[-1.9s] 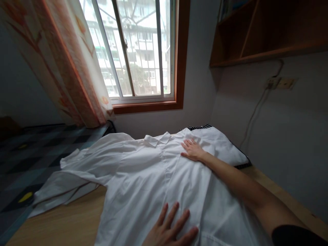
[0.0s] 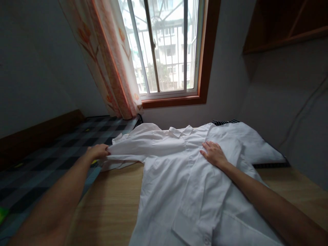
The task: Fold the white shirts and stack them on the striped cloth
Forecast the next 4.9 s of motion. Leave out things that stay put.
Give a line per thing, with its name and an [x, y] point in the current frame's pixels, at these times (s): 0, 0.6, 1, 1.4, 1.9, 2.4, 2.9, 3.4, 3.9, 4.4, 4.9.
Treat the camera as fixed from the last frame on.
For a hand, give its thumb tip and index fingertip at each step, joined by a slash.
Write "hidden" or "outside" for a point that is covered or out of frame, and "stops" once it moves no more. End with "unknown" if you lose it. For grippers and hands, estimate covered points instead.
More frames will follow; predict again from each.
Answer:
white collared shirt: [187, 181] [187, 185] [188, 187] [187, 181] [186, 182] [186, 181] [186, 180] [186, 177] [185, 172] [186, 177] [186, 176]
left hand: [109, 155]/[108, 154] [177, 182]/[180, 182] [161, 147]/[172, 142] [162, 132]/[161, 135] [158, 129]/[158, 132] unknown
right hand: [201, 150]/[202, 144] [202, 152]/[201, 147] [219, 160]/[210, 167] outside/[225, 201] [225, 220]/[214, 204] [245, 177]/[244, 183] [220, 190]/[212, 185] [251, 143]/[251, 142] [227, 172]/[223, 163] [233, 190]/[232, 178] [251, 185]/[247, 170]

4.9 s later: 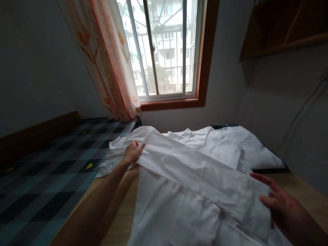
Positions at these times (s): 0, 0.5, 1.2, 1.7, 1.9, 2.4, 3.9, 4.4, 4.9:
white collared shirt: [184, 182] [186, 182] [185, 182] [187, 182] [187, 182] [189, 194] [207, 194] [213, 189] [209, 185]
left hand: [144, 144]/[140, 146] [160, 155]/[161, 147] [172, 163]/[170, 150] [169, 167]/[168, 155] [165, 163]/[164, 152] [156, 157]/[155, 151] unknown
right hand: [252, 194]/[247, 177] [243, 208]/[237, 194] [222, 192]/[217, 173] [193, 211]/[184, 187] [212, 224]/[199, 197] [243, 244]/[227, 216] outside unknown

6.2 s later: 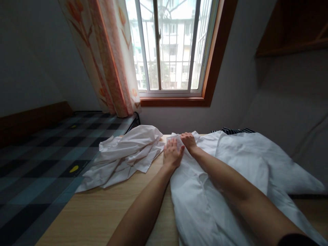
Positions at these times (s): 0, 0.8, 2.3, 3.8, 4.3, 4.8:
white collared shirt: [218, 188] [222, 193] [227, 217] [218, 206] [195, 199] [197, 199]
left hand: [183, 145]/[176, 139] [179, 150]/[176, 143] [188, 150]/[186, 144] [225, 144]/[224, 140] [189, 148]/[184, 147] [200, 157]/[191, 144]
right hand: [181, 138]/[180, 139] [184, 161]/[180, 152] outside unknown

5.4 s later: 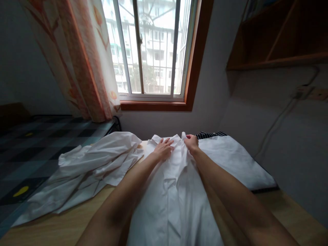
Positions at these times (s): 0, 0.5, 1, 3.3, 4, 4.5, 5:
white collared shirt: [173, 184] [173, 185] [175, 190] hidden outside [180, 211] [180, 214]
left hand: [171, 152]/[175, 152] [170, 132]/[173, 136] [179, 146]/[179, 143] unknown
right hand: [185, 139]/[184, 137] [171, 142]/[171, 146] [160, 166]/[165, 156] unknown

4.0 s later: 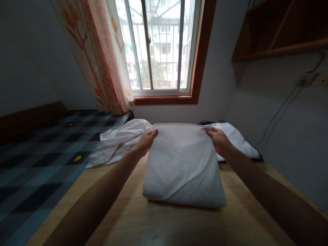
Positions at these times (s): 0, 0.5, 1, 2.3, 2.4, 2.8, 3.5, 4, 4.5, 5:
white collared shirt: [183, 165] [180, 163] [179, 163] [182, 167] [182, 167] [182, 167] [183, 175] [216, 123] [222, 130] [229, 136]
left hand: [159, 129]/[163, 134] [160, 136]/[158, 134] [173, 135]/[175, 131] [172, 145]/[171, 139] [172, 144]/[170, 139] [166, 143]/[162, 137] [166, 167]/[165, 162] [192, 130]/[190, 120] [204, 152]/[203, 148] [119, 144]/[119, 135]
right hand: [202, 128]/[199, 128] [196, 138]/[195, 137] [178, 134]/[176, 132] unknown

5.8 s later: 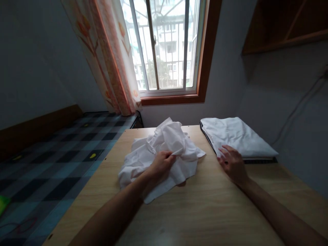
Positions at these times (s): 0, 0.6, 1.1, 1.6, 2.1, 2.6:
crumpled white shirt: [161, 157] [165, 145] [175, 157] [178, 175] [177, 179] [182, 150]
left hand: [176, 155]/[177, 160] [118, 120]/[121, 125] [146, 159]/[145, 160] [166, 177]/[169, 167] [150, 172]/[149, 175] [125, 146]/[125, 148]
right hand: [218, 158]/[217, 149] [229, 137]/[228, 129] [247, 155]/[237, 144] [193, 183]/[189, 183] [200, 169]/[198, 174] [238, 149]/[234, 147]

